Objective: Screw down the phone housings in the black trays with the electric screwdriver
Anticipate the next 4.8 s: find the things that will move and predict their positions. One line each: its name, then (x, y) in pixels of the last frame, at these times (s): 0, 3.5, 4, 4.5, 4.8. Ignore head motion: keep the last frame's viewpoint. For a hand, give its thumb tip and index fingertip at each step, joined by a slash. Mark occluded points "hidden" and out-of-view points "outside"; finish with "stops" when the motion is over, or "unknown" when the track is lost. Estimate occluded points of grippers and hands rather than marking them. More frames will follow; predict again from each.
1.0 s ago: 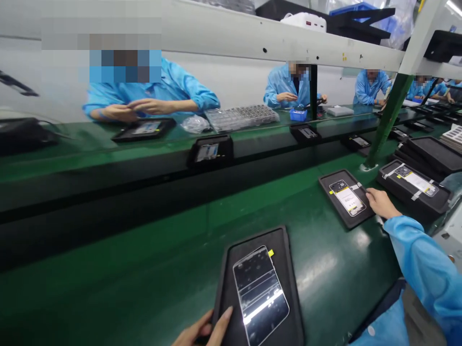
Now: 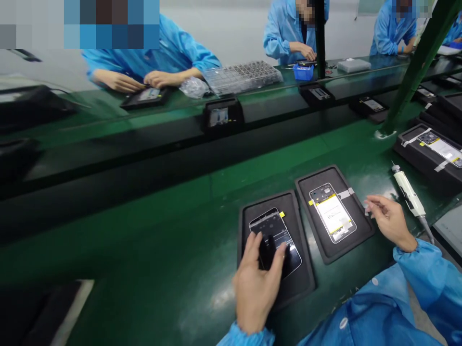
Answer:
white electric screwdriver: (409, 193) hidden (401, 181) (449, 228) (459, 201)

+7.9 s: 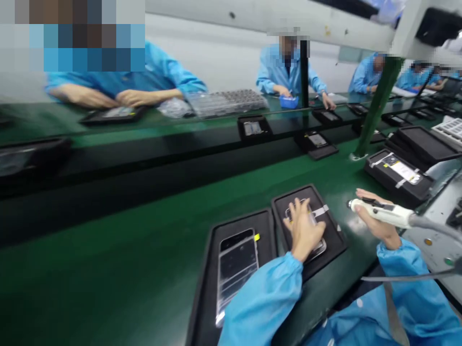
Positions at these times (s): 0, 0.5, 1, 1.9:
white electric screwdriver: (384, 211) (365, 206) (371, 209) (371, 209)
black foam tray: (235, 274) (235, 274) (235, 274) (245, 277)
phone with yellow tab: (238, 274) (238, 274) (245, 269) (253, 261)
phone with yellow tab: (306, 229) (313, 226) (312, 223) (318, 225)
left hand: (318, 224)/(308, 199) (294, 217)/(280, 197) (263, 260)/(246, 244) (217, 276)/(199, 278)
right hand: (357, 207)/(357, 198) (376, 198)/(365, 186) (299, 238)/(312, 222) (326, 223)/(338, 221)

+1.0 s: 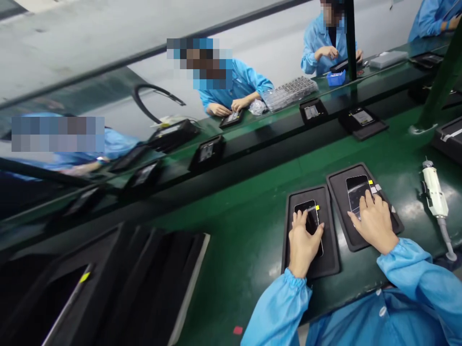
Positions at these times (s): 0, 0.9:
left hand: (321, 224)/(308, 209) (291, 228)/(282, 227)
right hand: (349, 211)/(361, 198) (376, 201)/(389, 200)

